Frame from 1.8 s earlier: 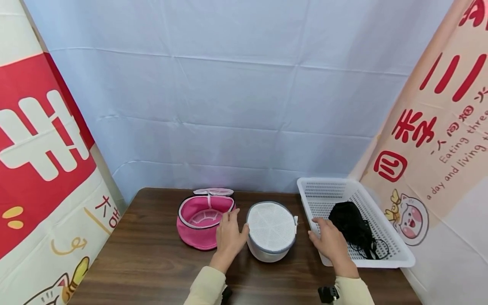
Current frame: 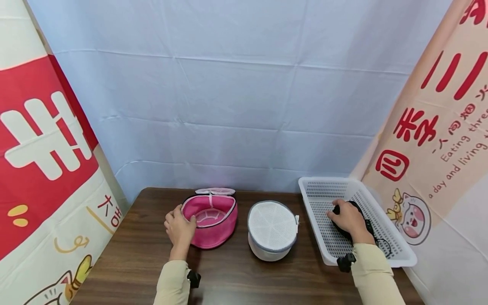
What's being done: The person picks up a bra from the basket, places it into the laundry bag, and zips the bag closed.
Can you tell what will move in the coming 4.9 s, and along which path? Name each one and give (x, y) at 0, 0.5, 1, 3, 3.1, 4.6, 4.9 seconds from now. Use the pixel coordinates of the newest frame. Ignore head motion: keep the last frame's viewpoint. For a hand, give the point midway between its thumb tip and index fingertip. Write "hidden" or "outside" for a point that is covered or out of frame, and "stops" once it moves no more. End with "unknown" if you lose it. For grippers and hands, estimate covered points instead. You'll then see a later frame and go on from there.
black bra: (355, 224) (352, 224) (347, 224) hidden (348, 212) (339, 217) (338, 214)
left hand: (193, 210) (189, 210) (188, 213) (194, 224) stops

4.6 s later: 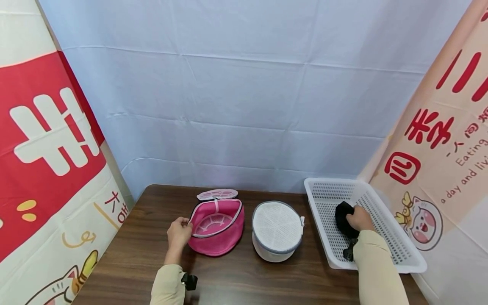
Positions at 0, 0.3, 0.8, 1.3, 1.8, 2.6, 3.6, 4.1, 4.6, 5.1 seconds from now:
black bra: (345, 219) (345, 217) (345, 216) (347, 214) (347, 210) (342, 199) (320, 186) (300, 181) (278, 179) (262, 178)
right hand: (357, 214) (358, 210) (357, 208) (362, 205) (362, 201) (358, 195) (335, 180) (316, 176) (293, 176) (277, 176)

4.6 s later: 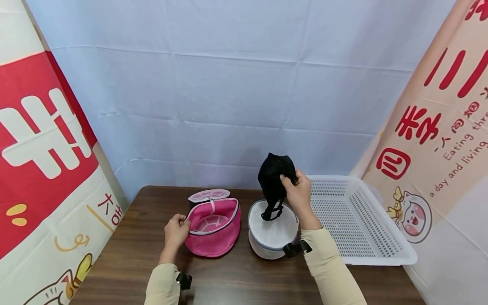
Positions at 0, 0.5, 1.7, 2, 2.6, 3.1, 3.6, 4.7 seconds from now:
black bra: (274, 177) (258, 177) (231, 178) (221, 180) (218, 187) (217, 195) (214, 192) (216, 205)
right hand: (288, 174) (272, 174) (245, 174) (236, 179) (232, 185) (229, 192) (227, 188) (227, 201)

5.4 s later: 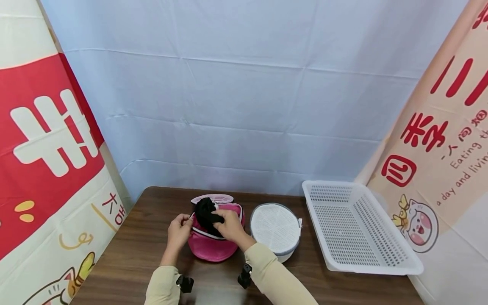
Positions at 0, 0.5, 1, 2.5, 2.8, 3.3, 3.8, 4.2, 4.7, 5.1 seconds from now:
black bra: (207, 214) (204, 217) (205, 219) (206, 220) (205, 221) (203, 222) (202, 223) (199, 226) (209, 230) (209, 230)
right hand: (218, 218) (217, 226) (217, 228) (210, 233) (211, 234) (209, 235) (206, 234) (207, 229) (217, 210) (225, 200)

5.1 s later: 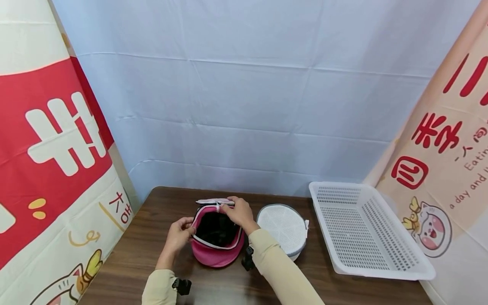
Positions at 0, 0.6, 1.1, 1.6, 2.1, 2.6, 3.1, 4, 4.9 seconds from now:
right hand: (231, 201) (237, 198) (239, 201) (238, 198) (242, 196) (241, 201) (241, 198) (243, 195) (243, 194)

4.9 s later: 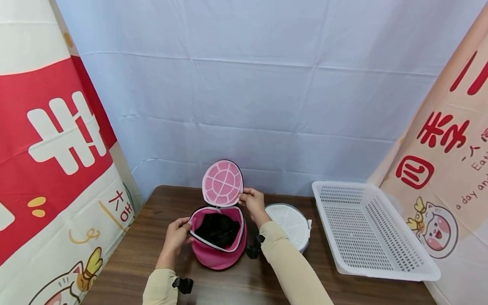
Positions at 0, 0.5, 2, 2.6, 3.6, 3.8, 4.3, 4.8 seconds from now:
right hand: (245, 193) (245, 194) (247, 202) (246, 201) (246, 209) (243, 210) (242, 212) (241, 204)

